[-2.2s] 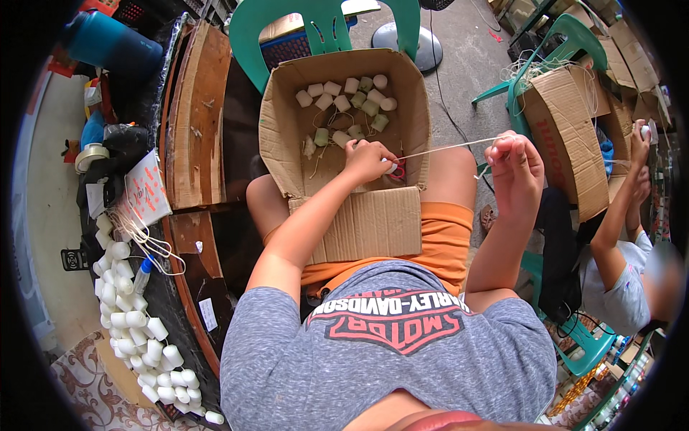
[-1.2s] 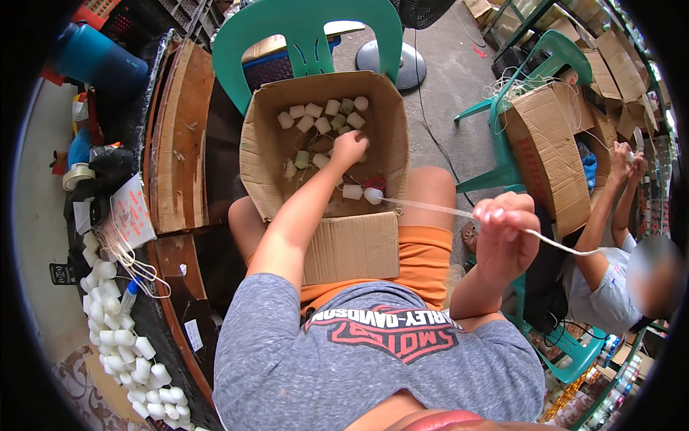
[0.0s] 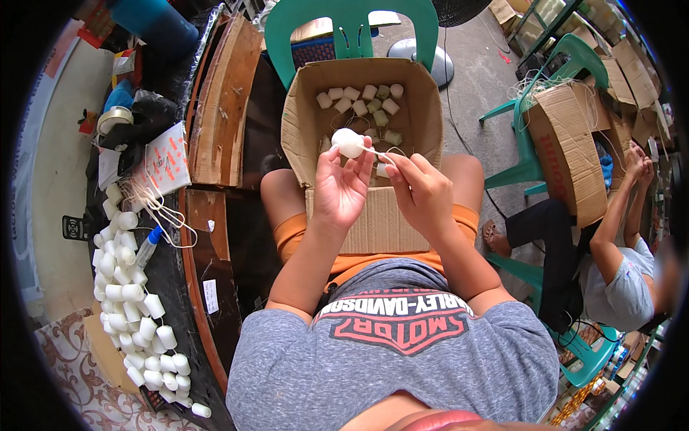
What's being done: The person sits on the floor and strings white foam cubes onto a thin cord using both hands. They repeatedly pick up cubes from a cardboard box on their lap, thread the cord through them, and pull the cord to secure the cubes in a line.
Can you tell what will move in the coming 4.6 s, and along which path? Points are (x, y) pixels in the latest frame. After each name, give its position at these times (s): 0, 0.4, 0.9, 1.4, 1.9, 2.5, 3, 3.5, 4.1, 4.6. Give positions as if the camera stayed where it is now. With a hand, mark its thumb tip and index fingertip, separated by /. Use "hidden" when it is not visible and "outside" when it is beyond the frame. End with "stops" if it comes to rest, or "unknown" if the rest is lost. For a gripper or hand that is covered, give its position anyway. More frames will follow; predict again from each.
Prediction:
thin white cord: (377, 153) (378, 163) (374, 167) (382, 159) (382, 156) (388, 170) (377, 162) (385, 156) (475, 136) (441, 121)
white foam cube: (348, 142) (347, 140) (340, 141) (343, 144) (348, 149) (354, 152) (351, 152) (358, 142) (410, 176) (388, 177)
white foam cube: (384, 170) (386, 168) (388, 166) hidden hidden hidden hidden (409, 171) (399, 174) (386, 172)
left hand: (334, 147)/(348, 138) (335, 146)/(349, 134) (331, 147)/(334, 132) (336, 150)/(335, 133) (336, 155)/(345, 138) (349, 163)/(342, 138) (353, 163)/(339, 138) (371, 155)/(340, 120) (393, 182)/(394, 170) (388, 165)/(388, 164)
right hand: (388, 170)/(389, 161) (383, 177)/(393, 183) (381, 179)/(390, 185) (386, 171)/(392, 170) (385, 167)/(387, 161) (377, 168)/(382, 164) (381, 170)/(383, 163) (385, 159)/(389, 137) (585, 145)/(569, 100) (501, 49)/(517, 32)

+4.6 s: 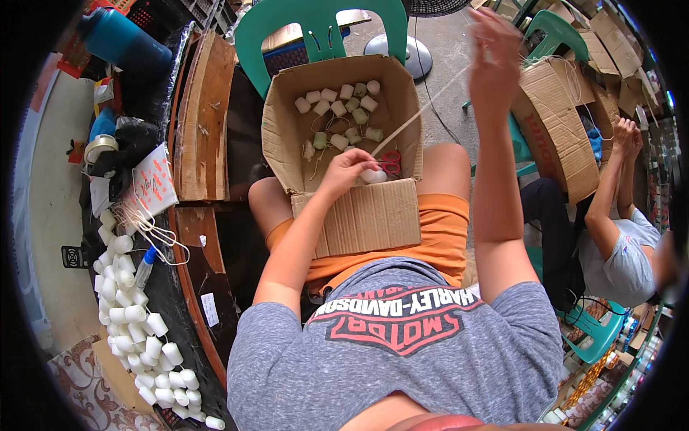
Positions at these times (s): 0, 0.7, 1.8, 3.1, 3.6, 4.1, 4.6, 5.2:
thin white cord: (418, 113) (409, 149) (390, 198) (401, 179) (406, 172) (400, 173) (364, 167) (361, 169)
white foam cube: (374, 175) (340, 161) hidden (343, 171) (344, 172) (347, 173) stops
white foam cube: (371, 169) (350, 168) hidden (343, 181) (341, 181) (342, 181) hidden hidden
left hand: (372, 163)/(372, 162) (333, 149)/(339, 145) (349, 166)/(351, 166) (344, 160)/(337, 154) (340, 159)/(334, 153) (345, 161)/(337, 153) (357, 169)/(355, 162) (358, 171)/(355, 165)
right hand: (468, 33)/(483, 14) (353, 156)/(352, 155) (360, 170)/(358, 163) (350, 165)/(354, 162) (350, 163)/(352, 159) (354, 164)/(355, 160) (361, 168)/(364, 164) (356, 166)/(363, 172)

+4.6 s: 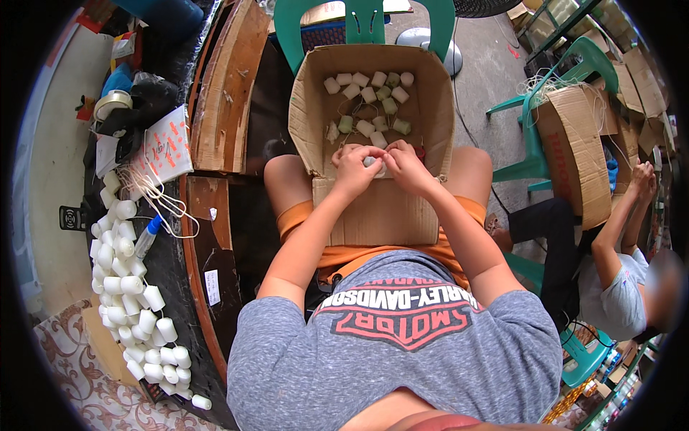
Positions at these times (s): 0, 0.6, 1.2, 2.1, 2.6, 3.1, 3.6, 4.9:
thin white cord: (388, 158) (384, 160) (402, 153) (442, 137) (431, 155) (462, 138) (421, 118) (386, 142)
white foam cube: (371, 162) (371, 163) (371, 154) (385, 167) (391, 175) (427, 132) (422, 159) (381, 154)
white foam cube: (369, 95) (369, 95) (369, 95) (369, 95) (369, 95) (365, 92) (382, 103) (368, 130)
white foam cube: hidden hidden (365, 168) hidden hidden (412, 126) (399, 152) hidden
white foam cube: hidden hidden hidden hidden hidden (401, 115) (386, 142) hidden
left hand: (381, 159)/(380, 152) (381, 161)/(379, 155) (368, 152)/(365, 152) (386, 165)/(385, 164) (386, 180)/(399, 178) (365, 111)/(368, 94) (377, 95)/(386, 100) (354, 128)/(359, 117)
right hand: (385, 159)/(388, 155) (380, 156)/(385, 163) (427, 145)/(439, 168) (510, 105)/(505, 131) (472, 144)/(459, 128) (496, 138)/(512, 96) (424, 127)/(424, 116) (386, 147)/(391, 144)

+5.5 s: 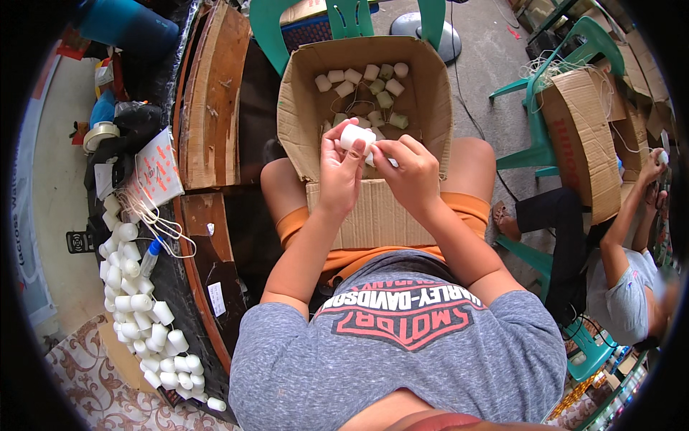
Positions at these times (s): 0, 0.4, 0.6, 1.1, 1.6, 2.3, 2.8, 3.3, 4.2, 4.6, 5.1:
thin white cord: (385, 157) (375, 142) (385, 153) (373, 144) (379, 151) (426, 127) (421, 102) (418, 147) (380, 127) stops
white foam cube: (357, 139) (349, 135) (357, 140) (351, 138) (360, 142) (397, 162) (376, 152) (360, 160) (365, 171) (368, 166) (370, 174)
left hand: (354, 139)/(345, 122) (347, 137)/(334, 121) (356, 142)/(343, 126) (355, 143)/(340, 126) (366, 148)/(340, 123) (395, 158)/(393, 152) (370, 158)/(373, 160) (351, 143)/(359, 143) (364, 152)/(369, 155) (368, 154)/(367, 152) (365, 151)/(366, 150)
right hand: (377, 151)/(382, 148) (383, 149)/(387, 143) (379, 149)/(382, 144) (381, 150)/(382, 145) (376, 156)/(379, 145) (507, 122)/(506, 106) (375, 158)/(367, 142) (369, 166)/(370, 166) (370, 158)/(373, 157) (373, 160)/(382, 157) (372, 156)/(376, 152)

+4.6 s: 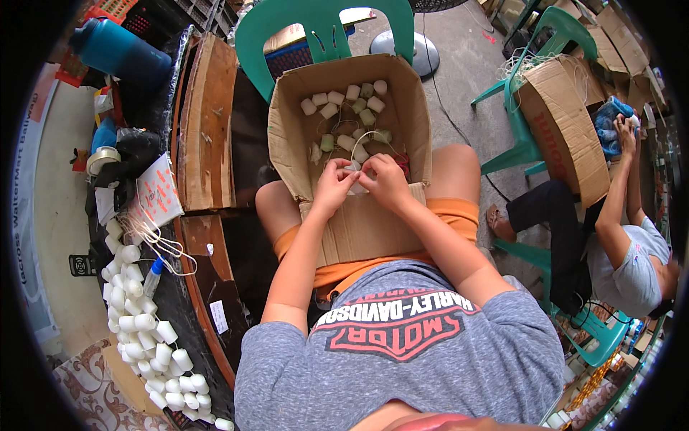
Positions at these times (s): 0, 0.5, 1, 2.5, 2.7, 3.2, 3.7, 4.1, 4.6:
thin white cord: (360, 140) (360, 144) (357, 153) (359, 150) (354, 160) (376, 146) (375, 145) (384, 136) (382, 132)
white foam cube: (353, 178) (356, 183) (356, 175) (351, 172) (352, 174) (360, 169) (356, 172) (363, 168) (367, 166)
left hand: (355, 170)/(355, 168) (352, 167)/(353, 166) (352, 164)/(354, 165) (347, 161)/(351, 163) (347, 161)/(351, 163) (353, 159)/(356, 159) (353, 162)/(355, 159) (363, 160)/(363, 160) (366, 152)/(364, 152)
right hand: (360, 175)/(368, 172) (359, 172)/(363, 167) (361, 172)/(365, 169) (356, 171)/(360, 164) (357, 173)/(360, 165) (402, 140)/(393, 144) (405, 129)/(394, 133) (414, 113)/(403, 114) (406, 111)/(397, 115)

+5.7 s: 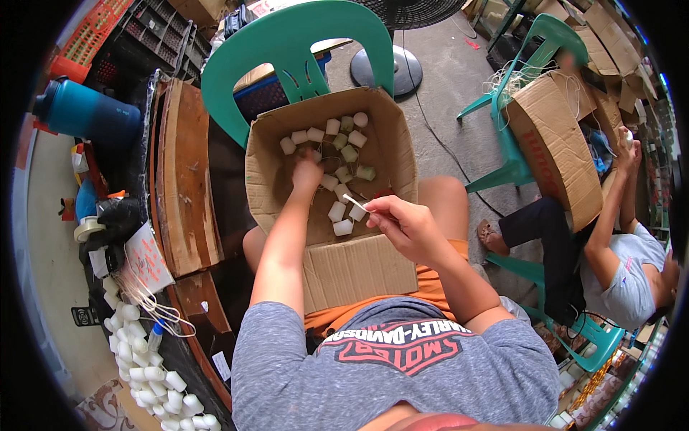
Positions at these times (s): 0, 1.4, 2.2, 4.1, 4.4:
white foam cube: (329, 182) (325, 193) (331, 196) (336, 198) (338, 198)
left hand: (317, 164)/(310, 151) (318, 198)/(323, 194) (328, 205)/(322, 194) (330, 204)/(329, 199) (334, 206)/(329, 199)
right hand: (376, 220)/(370, 208) (350, 215)/(352, 209) stops

